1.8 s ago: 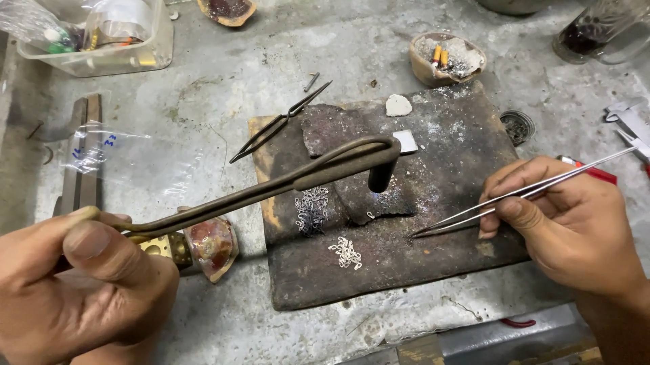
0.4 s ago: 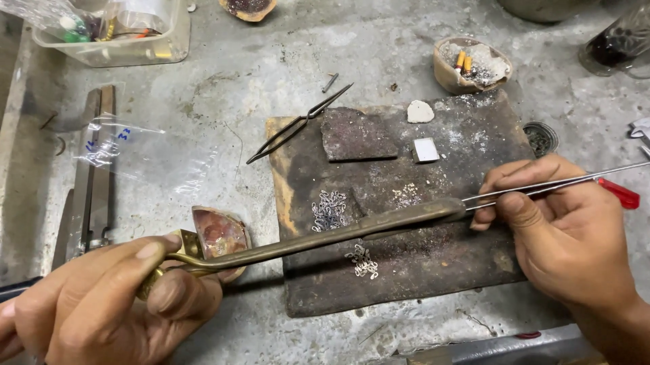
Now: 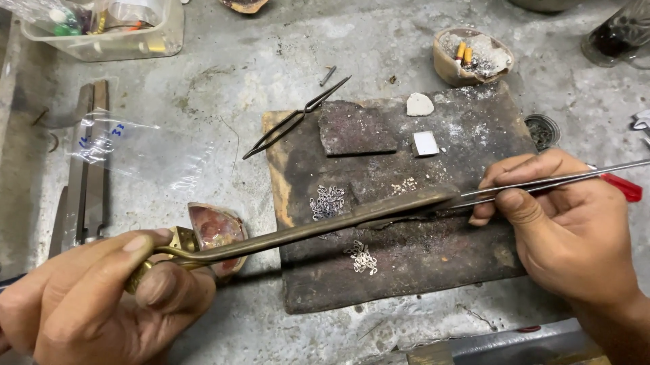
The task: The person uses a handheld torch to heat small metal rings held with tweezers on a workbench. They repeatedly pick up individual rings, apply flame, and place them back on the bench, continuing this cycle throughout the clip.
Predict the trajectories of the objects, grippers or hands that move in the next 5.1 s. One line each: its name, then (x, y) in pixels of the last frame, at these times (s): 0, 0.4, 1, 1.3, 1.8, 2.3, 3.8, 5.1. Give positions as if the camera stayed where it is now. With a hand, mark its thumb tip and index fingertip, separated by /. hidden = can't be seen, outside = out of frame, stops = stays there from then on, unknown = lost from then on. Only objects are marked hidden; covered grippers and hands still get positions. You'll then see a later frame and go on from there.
brass gas torch: (274, 239) (275, 244) (261, 239) (264, 239) (269, 238) (268, 238) (260, 211) (277, 233)
long steel tweezers: (538, 185) (540, 184) (528, 185) (528, 186) (529, 186) (526, 174) (551, 122) (529, 164)
left hand: (134, 277)/(124, 238) (123, 279)/(124, 248) (100, 255)/(113, 251) (120, 278)/(142, 292) (106, 261)/(100, 243) (120, 259)/(124, 255) (111, 226)/(111, 221) (138, 249)/(134, 235)
right hand: (502, 196)/(507, 188) (503, 195)/(506, 187) (501, 191)/(511, 187) (501, 191)/(511, 187) (501, 188)/(513, 187) (507, 172)/(506, 174) (509, 122)/(509, 127) (491, 165)/(483, 170)

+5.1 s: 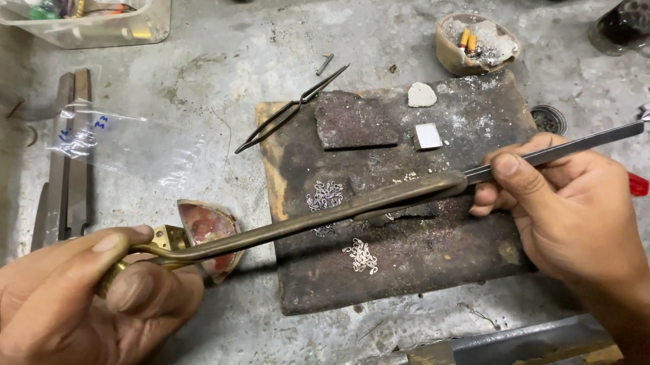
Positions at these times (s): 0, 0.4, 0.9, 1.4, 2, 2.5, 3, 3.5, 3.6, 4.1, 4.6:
brass gas torch: (272, 232) (271, 233) (276, 235) (269, 235) (275, 236) (275, 236) (248, 217) (232, 210) (234, 215) (253, 236) (253, 231)
long steel tweezers: (538, 158) (537, 157) (536, 157) (535, 158) (536, 157) (534, 159) (522, 161) (543, 235) (528, 283) (496, 305) (482, 301)
left hand: (120, 254)/(117, 238) (110, 269)/(95, 245) (114, 275)/(102, 246) (134, 249)/(106, 256) (117, 277)/(102, 241) (114, 287)/(104, 241) (72, 249)/(72, 233) (65, 232)/(75, 262) (67, 227)/(73, 305) (110, 251)/(99, 239) (110, 252)/(103, 234)
right hand: (498, 159)/(489, 164) (499, 160)/(488, 165) (501, 161)/(488, 164) (500, 160)/(488, 164) (502, 160)/(492, 163) (501, 158)/(492, 164) (501, 158)/(491, 164) (533, 243)/(527, 224) (531, 294)/(517, 269) (495, 323)/(477, 285) (497, 323)/(472, 277)

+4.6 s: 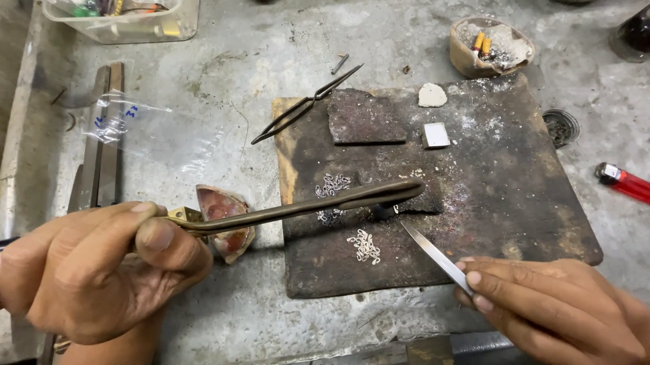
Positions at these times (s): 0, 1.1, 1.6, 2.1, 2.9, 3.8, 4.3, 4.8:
brass gas torch: (269, 215) (276, 222) (279, 224) (278, 221) (281, 227) (277, 221) (279, 226) (281, 226)
left hand: (144, 222)/(138, 207) (118, 233)/(121, 212) (123, 235)/(119, 215) (123, 232)/(119, 212) (112, 240)/(109, 227) (117, 227)/(112, 216) (115, 235)/(115, 221) (121, 231)/(117, 223)
right hand: (499, 321)/(476, 274) (488, 312)/(477, 279) (497, 316)/(476, 276) (487, 311)/(476, 288) (493, 317)/(476, 282) (490, 309)/(480, 273) (488, 312)/(475, 282) (484, 306)/(473, 268)

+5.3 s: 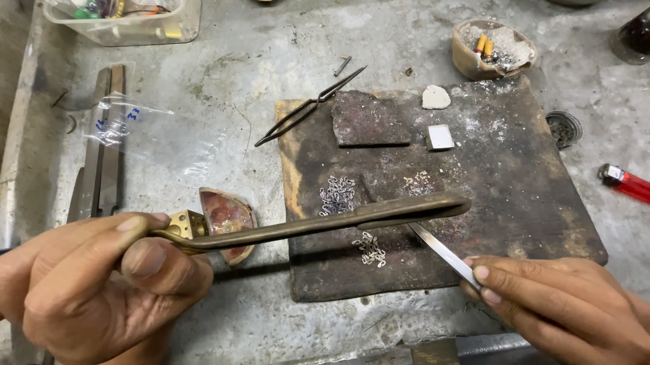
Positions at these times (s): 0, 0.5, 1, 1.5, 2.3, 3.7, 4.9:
brass gas torch: (289, 229) (290, 229) (260, 205) (228, 175) (142, 190) (169, 179) (208, 194)
long steel tweezers: (491, 293) (492, 293) (490, 293) (490, 295) (455, 299) (503, 228) (548, 223)
left hand: (130, 238)/(124, 228) (131, 239)/(125, 229) (86, 229)/(99, 211) (34, 213)/(89, 207) outside/(40, 203) (10, 210)/(64, 198) (67, 210)/(98, 200)
right hand: (496, 313)/(483, 288) (493, 310)/(485, 292) (500, 317)/(485, 290) (497, 315)/(487, 295) (420, 298)/(443, 285) (476, 238)/(482, 228) (520, 215)/(543, 224)

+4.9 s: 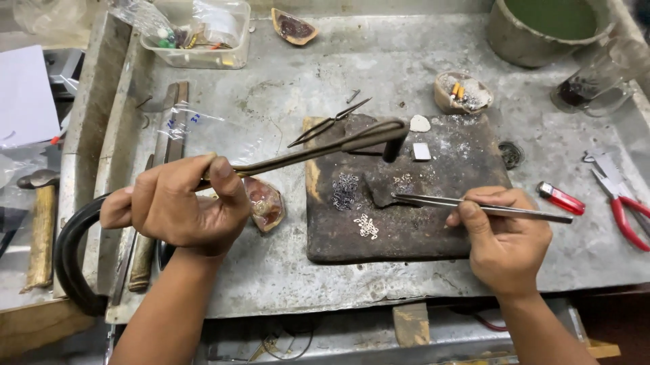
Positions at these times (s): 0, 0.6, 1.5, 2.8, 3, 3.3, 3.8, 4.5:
brass gas torch: (274, 163) (289, 179) (293, 188) (301, 173) (306, 181) (317, 189) (325, 198) (313, 212)
long steel tweezers: (482, 208) (486, 208) (513, 200) (504, 206) (521, 196) (511, 182) (514, 184) (501, 186)
left hand: (210, 160)/(211, 162) (213, 173)/(210, 176) (247, 184)/(228, 183) (216, 169)/(215, 173) (220, 175)/(221, 173) (245, 186)/(235, 181) (252, 195)/(247, 180) (213, 198)/(218, 188)
right hand: (466, 203)/(479, 209) (471, 210)/(482, 207) (500, 199)/(506, 191) (490, 207)/(491, 206) (500, 196)/(502, 197) (488, 183)/(491, 184) (495, 184)/(495, 189) (485, 179)/(485, 195)

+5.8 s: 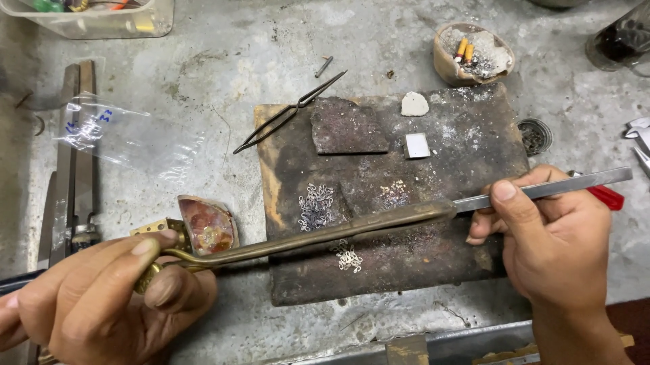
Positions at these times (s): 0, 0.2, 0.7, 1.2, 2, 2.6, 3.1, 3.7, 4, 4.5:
brass gas torch: (279, 245) (279, 245) (247, 225) (233, 210) (238, 207) (241, 213) (264, 240) (264, 242) (261, 241) (253, 238)
long steel tweezers: (528, 193) (526, 193) (531, 186) (550, 134) (542, 132) (565, 157) (505, 189) stops
left hand: (146, 257)/(137, 242) (142, 259)/(133, 242) (120, 240)/(105, 219) (76, 228)/(107, 220) (76, 227)/(122, 233) (95, 225)/(119, 234) (131, 251)/(138, 245) (129, 260)/(113, 244) (128, 269)/(112, 248) (113, 265)/(103, 245)
right hand: (500, 185)/(500, 208) (499, 184)/(498, 206) (514, 175)/(514, 189) (511, 115)/(513, 137) (500, 117)/(488, 156) (526, 142)/(533, 163) (484, 177)/(485, 202) (478, 177)/(490, 195) stops

